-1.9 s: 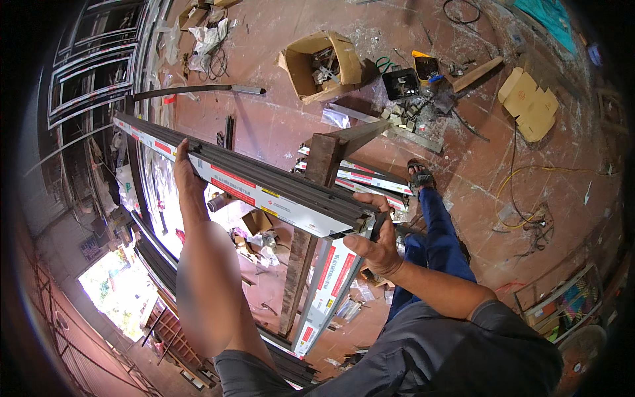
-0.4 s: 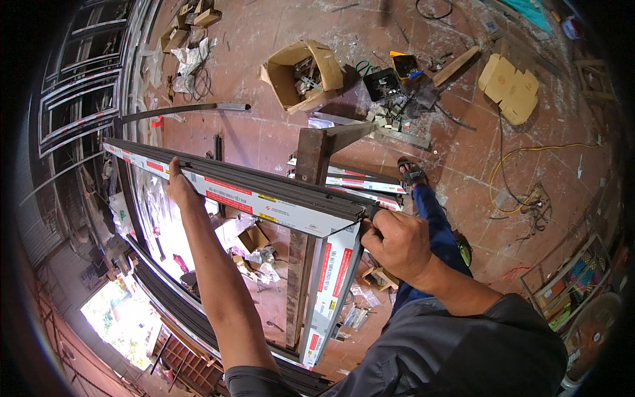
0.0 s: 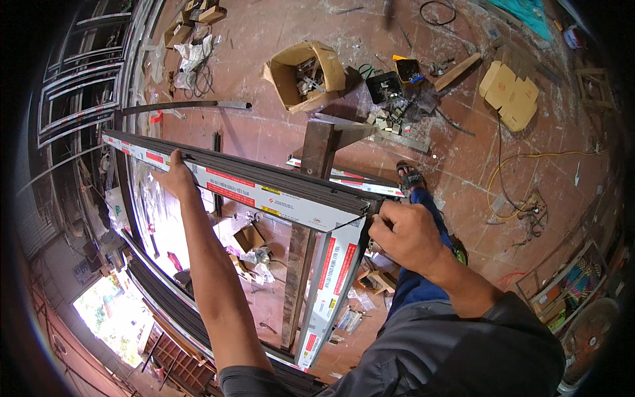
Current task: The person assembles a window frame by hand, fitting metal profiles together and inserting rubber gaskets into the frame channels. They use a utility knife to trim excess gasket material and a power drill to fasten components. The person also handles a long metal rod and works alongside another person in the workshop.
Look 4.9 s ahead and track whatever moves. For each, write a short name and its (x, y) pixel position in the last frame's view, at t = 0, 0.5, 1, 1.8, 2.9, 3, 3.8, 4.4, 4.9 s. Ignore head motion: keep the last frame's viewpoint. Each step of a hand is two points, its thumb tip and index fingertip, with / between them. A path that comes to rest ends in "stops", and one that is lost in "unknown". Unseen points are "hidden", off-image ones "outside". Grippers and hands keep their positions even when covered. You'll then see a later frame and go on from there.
U-shaped aluminium window frame with white and red film: (331, 286) (331, 282) (329, 283) (331, 282) (328, 282) (329, 286) (340, 274) (338, 300) (331, 317)
left hand: (172, 150)/(168, 154) (263, 164)/(254, 156) (261, 156)/(254, 154) (280, 165)/(252, 168) (162, 148)/(179, 146) (164, 152)/(181, 151) (328, 358)/(337, 342) (307, 348)/(307, 340) (309, 350)/(314, 345)
right hand: (376, 222)/(386, 225) (375, 217)/(386, 223) (377, 219)/(387, 225) (375, 216)/(353, 185) (344, 238)/(357, 190) (347, 235)/(359, 189) (372, 142)/(359, 138) (390, 123)/(364, 122) (288, 190)/(295, 158)

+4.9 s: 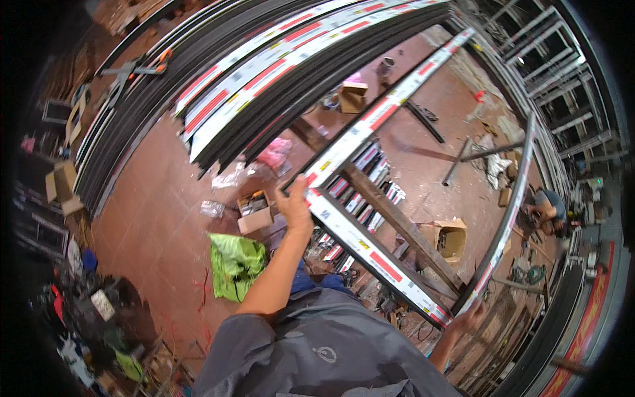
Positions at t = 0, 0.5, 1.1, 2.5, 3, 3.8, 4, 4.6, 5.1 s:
U-shaped aluminium window frame with white and red film: (382, 263) (369, 252) (365, 245) (374, 261) (374, 256) (368, 245) (363, 243) stops
left hand: (299, 177)/(291, 178) (263, 183)/(294, 183) (291, 183)/(318, 177) (299, 168)/(305, 164) (284, 187)/(299, 182) (316, 192)/(320, 185) (321, 191)/(325, 186) (322, 195)/(327, 186) (320, 194)/(323, 197)
right hand: (479, 300)/(479, 300) (340, 128)/(350, 126) (327, 127)/(350, 133) (449, 326)/(444, 313) (453, 323)/(449, 312) (397, 237)/(400, 227) (342, 198)/(349, 195) (338, 176)/(335, 192) (336, 179)/(340, 194)

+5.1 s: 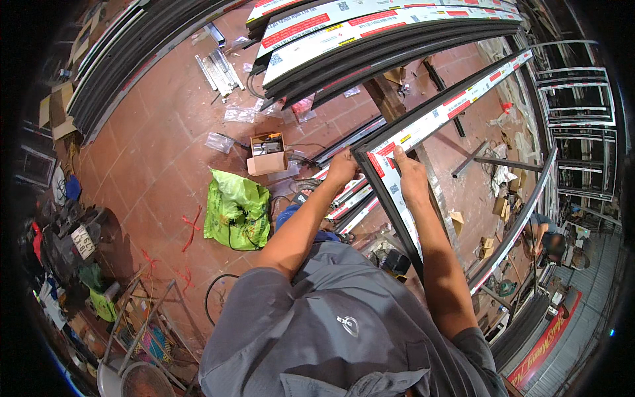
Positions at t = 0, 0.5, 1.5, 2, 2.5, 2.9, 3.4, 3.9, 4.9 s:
left hand: (364, 156)/(366, 159) (351, 151)/(374, 158) (375, 163)/(378, 156) (365, 163)/(365, 160) (374, 162)/(378, 154) (375, 155)/(381, 153) (375, 158)/(382, 155) (376, 163)/(380, 157) (377, 164)/(380, 156)

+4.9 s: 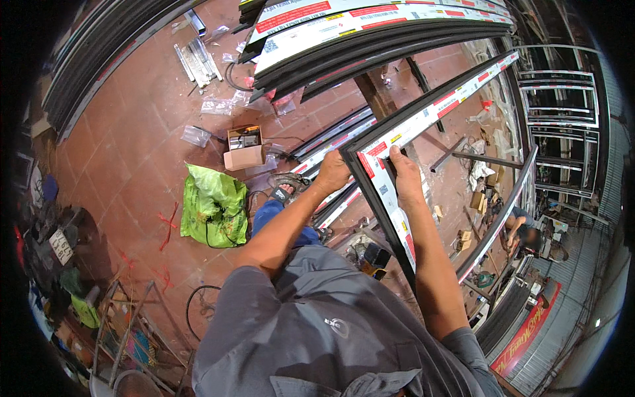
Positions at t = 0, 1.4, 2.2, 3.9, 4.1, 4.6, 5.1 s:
U-shaped aluminium window frame with white and red film: (390, 213) (390, 229) (388, 236) (390, 232) (393, 231) (373, 206) (434, 269)
left hand: (363, 161)/(366, 154) (305, 172)/(308, 167) (296, 162)/(327, 169) (334, 88)/(337, 90) (333, 77)/(332, 79) (347, 154)/(342, 165) (421, 291)/(437, 284)
right hand: (393, 146)/(377, 155) (422, 167)/(406, 165) (439, 88)/(446, 97) (423, 296)/(421, 287) (426, 293)/(421, 283) (416, 297)/(417, 291) (412, 288)/(410, 285)

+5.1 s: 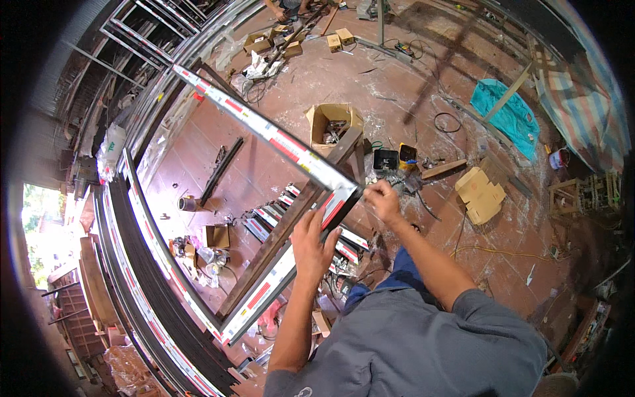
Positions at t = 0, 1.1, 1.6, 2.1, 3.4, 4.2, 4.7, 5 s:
U-shaped aluminium window frame with white and red film: (283, 270) (308, 248) (313, 236) (300, 243) (295, 268) (288, 281) (287, 282) (297, 293)
left hand: (336, 233)/(320, 213) (274, 136)/(256, 140) (275, 136)/(254, 140) (303, 202)/(292, 211) (284, 215)/(282, 229) (281, 215)/(271, 236) (281, 213)/(273, 232) (282, 215)/(276, 231)
right hand: (366, 191)/(366, 190) (392, 213)/(366, 222) (360, 197)/(331, 202) (433, 209)/(427, 218) (446, 231)/(450, 237) (411, 169)/(413, 169) (411, 161)/(413, 162) (408, 162)/(412, 165)

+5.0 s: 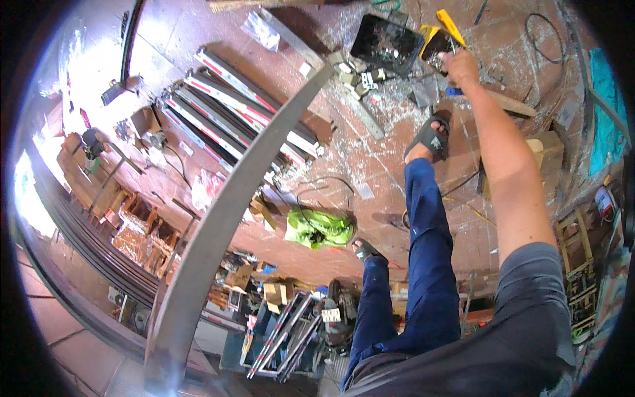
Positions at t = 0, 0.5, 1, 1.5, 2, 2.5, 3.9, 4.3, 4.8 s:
U-shaped aluminium window frame with white and red film: (198, 372) (171, 334) (178, 329) stops
blue T-handle hex wrench: (453, 91) (409, 223) outside outside outside (275, 396) outside outside outside
left hand: (153, 344)/(156, 323) (168, 344)/(170, 325) (184, 362)/(181, 341) (263, 335)/(280, 343) (246, 377)/(249, 373) (231, 351)/(245, 352) (212, 381)/(214, 382) (213, 388)/(212, 375) (218, 380)/(221, 371)
right hand: (442, 50)/(448, 58) (400, 173)/(402, 180) (271, 380)/(282, 369) (263, 376)/(275, 364) (232, 370)/(234, 355) (239, 374)/(232, 345) outside outside outside/(225, 387)

